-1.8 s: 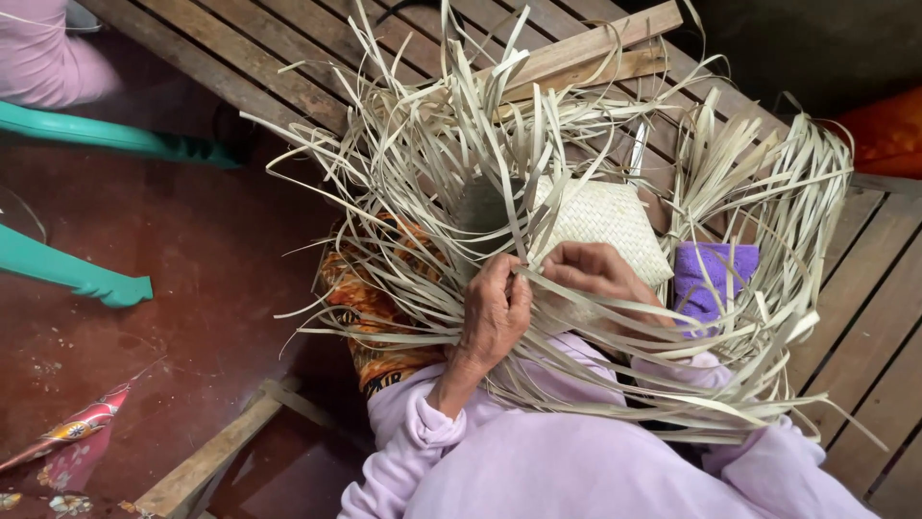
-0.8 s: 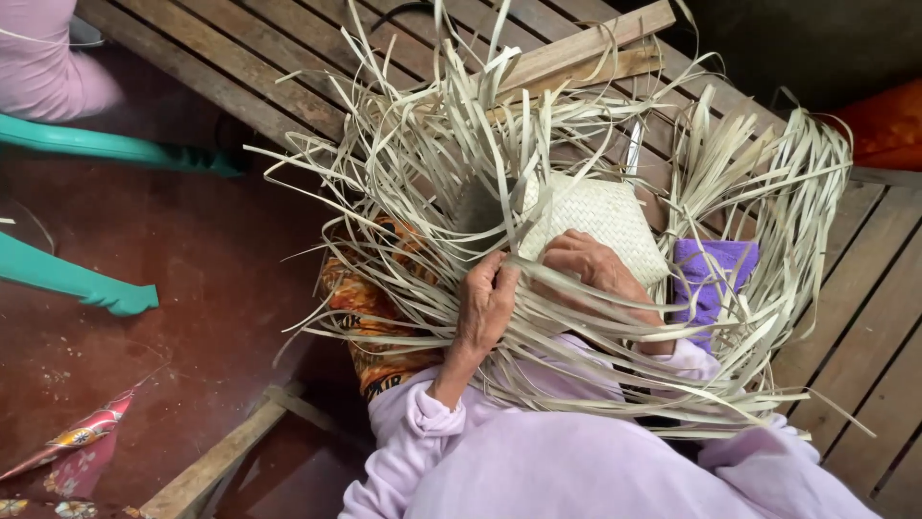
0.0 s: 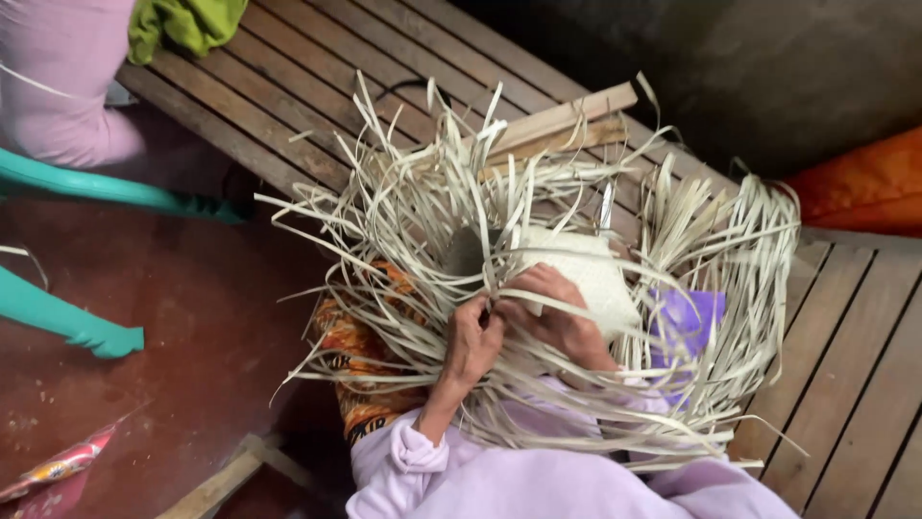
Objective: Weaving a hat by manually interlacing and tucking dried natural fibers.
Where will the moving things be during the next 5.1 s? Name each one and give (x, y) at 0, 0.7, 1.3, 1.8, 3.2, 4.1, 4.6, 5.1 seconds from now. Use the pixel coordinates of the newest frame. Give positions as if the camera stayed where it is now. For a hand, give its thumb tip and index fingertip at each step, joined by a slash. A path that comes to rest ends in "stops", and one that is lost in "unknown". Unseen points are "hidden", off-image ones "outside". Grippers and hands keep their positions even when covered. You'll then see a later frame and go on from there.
partly woven straw hat with loose fiber ends: (533, 285) (539, 300) (540, 307) (543, 311) (536, 302) (528, 300) (528, 303) (524, 309)
left hand: (499, 299)/(496, 318) (509, 305)/(513, 321) (503, 310)/(505, 325) (507, 311)/(517, 321) (492, 315)/(503, 317) (364, 380)/(343, 352) (493, 315)/(493, 319) (500, 328)/(503, 325)
right hand: (501, 305)/(502, 292) (508, 355)/(508, 348) (511, 381)/(511, 370) (519, 421)/(519, 415) (561, 381)/(554, 339) (528, 358)/(505, 341) (535, 358)/(515, 349) (524, 339)/(515, 318)

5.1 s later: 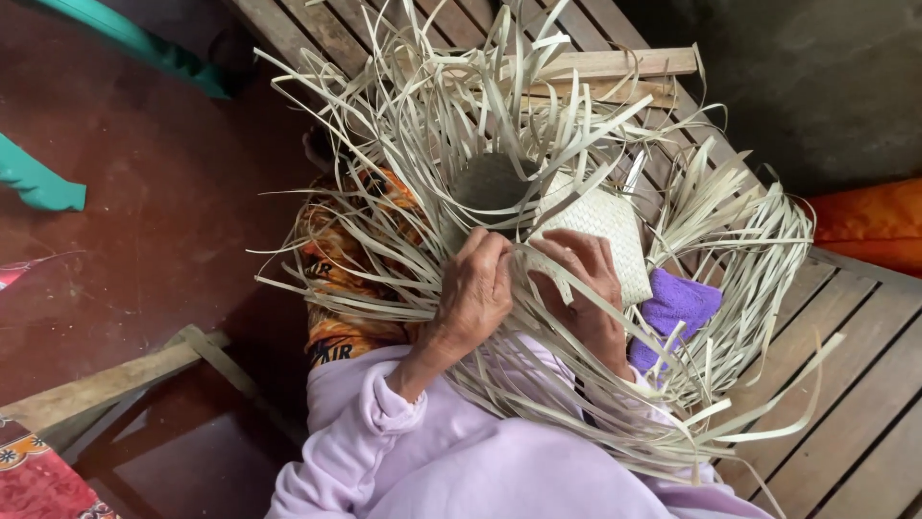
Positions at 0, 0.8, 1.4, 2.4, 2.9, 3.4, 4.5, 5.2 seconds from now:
left hand: (506, 255)/(510, 253) (515, 260)/(516, 265) (512, 257)/(515, 264) (531, 269)/(529, 269) (529, 263)/(539, 258) (522, 259)/(519, 266) (514, 257)/(519, 257) (523, 265)/(532, 266)
right hand: (533, 269)/(533, 242) (522, 284)/(519, 284) (530, 315)/(534, 269) (535, 250)/(531, 252) (520, 237)/(518, 238) (532, 236)/(531, 235) (593, 278)/(582, 274) (529, 271)/(533, 262)

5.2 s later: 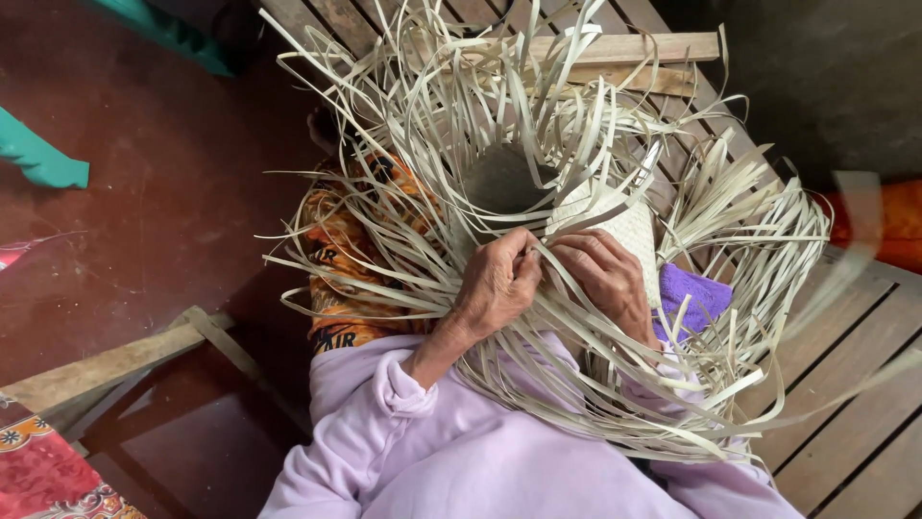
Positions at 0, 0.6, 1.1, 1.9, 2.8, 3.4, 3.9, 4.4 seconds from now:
partly woven straw hat with loose fiber ends: (550, 231) (551, 230) (540, 231) (532, 230) (516, 251) (513, 265) (527, 239) (510, 204)
left hand: (535, 258)/(543, 259) (548, 250)/(551, 255) (527, 250)/(530, 259) (534, 221)/(532, 243) (472, 256)/(475, 274) (503, 258)/(496, 275) (505, 250)/(496, 276) (497, 223)/(496, 215)
right hand: (541, 265)/(546, 256) (538, 240)/(541, 234) (538, 241)/(541, 225) (539, 238)/(549, 237) (548, 309)/(540, 293) (535, 331)/(506, 333) (532, 304)/(525, 267) (504, 236)/(495, 222)

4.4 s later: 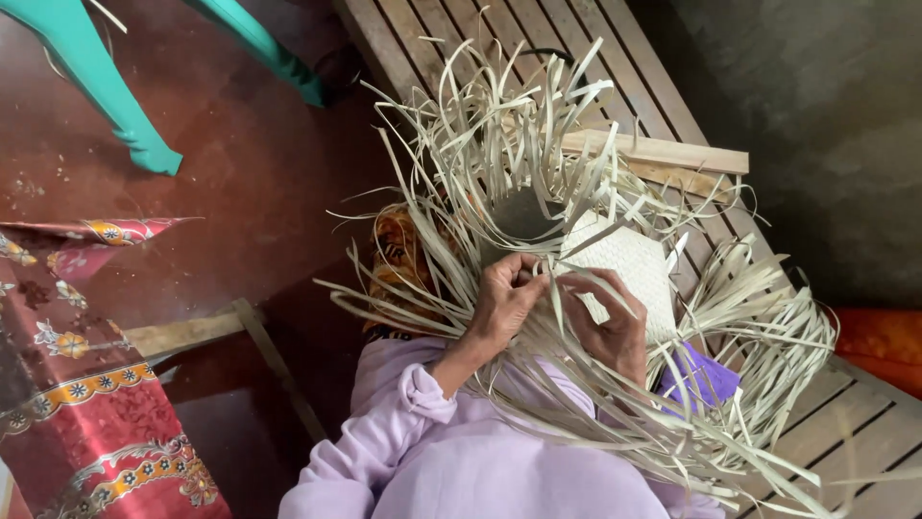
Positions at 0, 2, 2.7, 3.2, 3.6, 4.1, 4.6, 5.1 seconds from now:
left hand: (552, 280)/(553, 274) (552, 261)/(545, 274) (390, 247)/(371, 245) (540, 254)/(529, 265) (536, 268)/(536, 279) (536, 287)/(542, 289) (540, 281)/(544, 274) (545, 275)/(553, 287)
right hand: (562, 293)/(557, 281) (662, 330)/(651, 328) (563, 285)/(557, 271) (567, 289)/(559, 277) (569, 290)/(568, 268) (557, 287)/(551, 282) (565, 291)/(554, 289) (567, 293)/(559, 282)

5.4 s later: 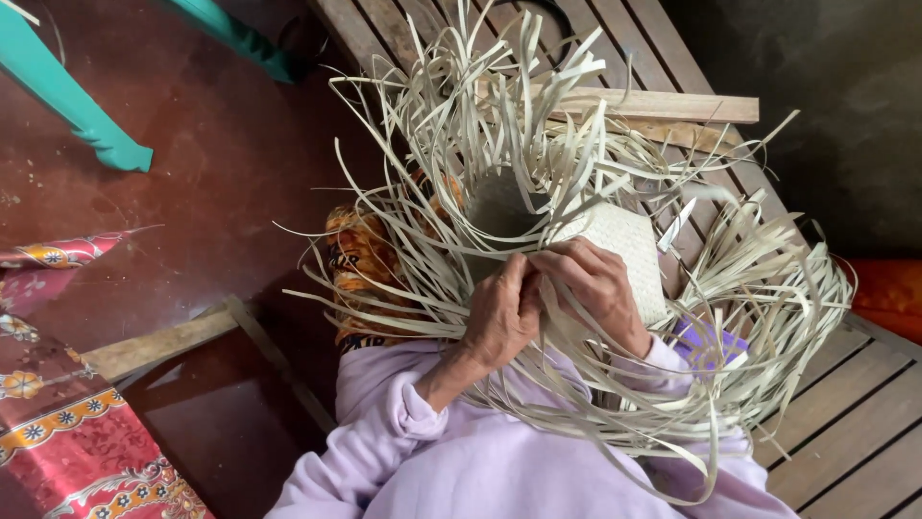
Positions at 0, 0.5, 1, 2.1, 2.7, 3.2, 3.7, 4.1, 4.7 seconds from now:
partly woven straw hat with loose fiber ends: (559, 254) (555, 246) (550, 254) (545, 283) (537, 277) (538, 276) (555, 276) (573, 286) (686, 278)
left hand: (538, 281)/(540, 277) (523, 268)/(529, 272) (512, 269)/(531, 264) (523, 311)/(527, 299) (505, 295)/(516, 288) (496, 289)/(508, 298) (507, 290)/(513, 292) (516, 293)/(515, 298) (616, 234)/(602, 243)
right hand: (548, 261)/(530, 260) (525, 258)/(518, 240) (523, 268)/(524, 257) (527, 297)/(520, 307) (503, 318)/(505, 301) (515, 326)/(515, 319) (534, 335)/(539, 342) (561, 358)/(551, 357) (688, 343)/(637, 299)

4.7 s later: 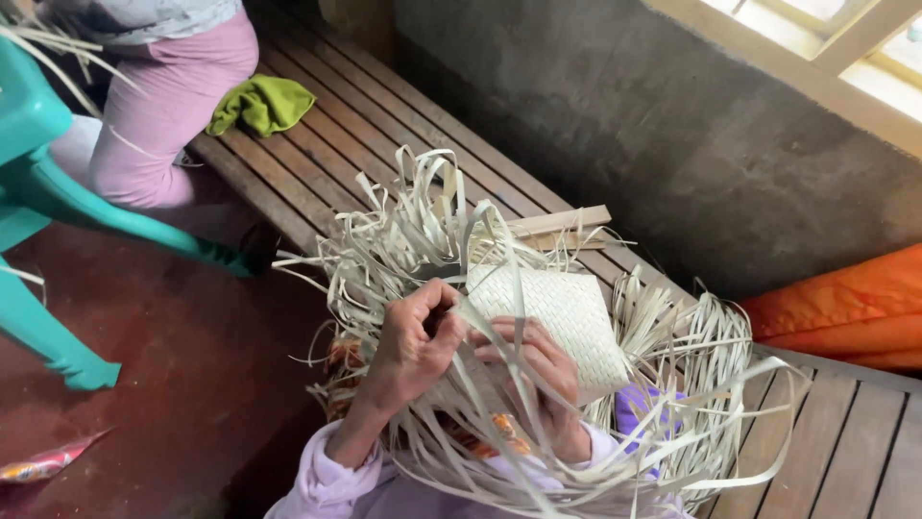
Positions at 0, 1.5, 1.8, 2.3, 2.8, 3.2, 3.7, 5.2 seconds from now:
partly woven straw hat with loose fiber ends: (507, 334) (506, 335) (498, 333) (493, 327) (485, 323) (491, 321) (474, 316) (486, 320)
left hand: (458, 319)/(459, 328) (460, 352)/(463, 359) (461, 347)/(471, 358) (451, 352)/(444, 344) (445, 352)/(446, 344) (457, 340)/(460, 349) (470, 344)/(457, 346) (441, 334)/(441, 347)
right hand: (505, 374)/(479, 358) (554, 373)/(518, 335) (485, 360)/(478, 345) (449, 338)/(448, 332) (450, 341)/(459, 338) (462, 363)/(473, 355) (567, 368)/(564, 371) (475, 381)/(466, 359)

